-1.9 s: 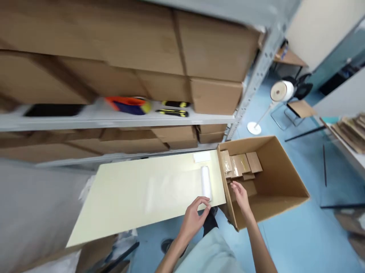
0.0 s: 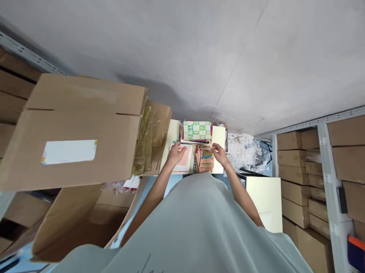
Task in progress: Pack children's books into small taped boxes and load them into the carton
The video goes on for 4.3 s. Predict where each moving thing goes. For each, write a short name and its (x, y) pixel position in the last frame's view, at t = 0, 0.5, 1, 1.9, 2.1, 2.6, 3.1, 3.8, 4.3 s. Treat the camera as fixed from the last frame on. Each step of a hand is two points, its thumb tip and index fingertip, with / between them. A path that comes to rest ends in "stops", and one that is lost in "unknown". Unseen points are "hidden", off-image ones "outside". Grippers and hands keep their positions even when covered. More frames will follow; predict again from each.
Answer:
green and white checkered number book: (197, 130) (196, 131) (193, 141) (275, 218) (284, 233) (291, 238) (294, 225) (293, 230) (300, 236)
left hand: (187, 146)/(183, 143) (190, 141)/(186, 140) (184, 142)/(179, 147) (281, 218)/(277, 210) (300, 239)/(291, 228) (307, 244)/(297, 233) (301, 235)/(295, 223) (307, 238)/(295, 227) (300, 248)/(301, 242)
right hand: (209, 146)/(210, 144) (204, 138)/(206, 138) (202, 145)/(206, 148) (289, 259)/(280, 243) (298, 268)/(291, 252) (298, 255)/(298, 251) (294, 233)/(295, 229) (306, 249)/(301, 245) (311, 250)/(298, 239)

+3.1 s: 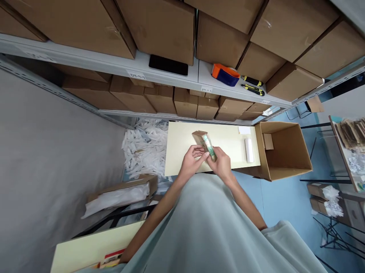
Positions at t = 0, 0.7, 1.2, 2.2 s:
green and white checkered number book: (205, 144) (207, 153) (212, 148) (204, 160)
left hand: (208, 153)/(200, 149) (206, 157)/(203, 153) (217, 164)/(214, 155) (196, 161)/(197, 158)
right hand: (208, 157)/(207, 149) (219, 153)/(220, 147) (216, 156)/(213, 153) (214, 159)/(212, 154)

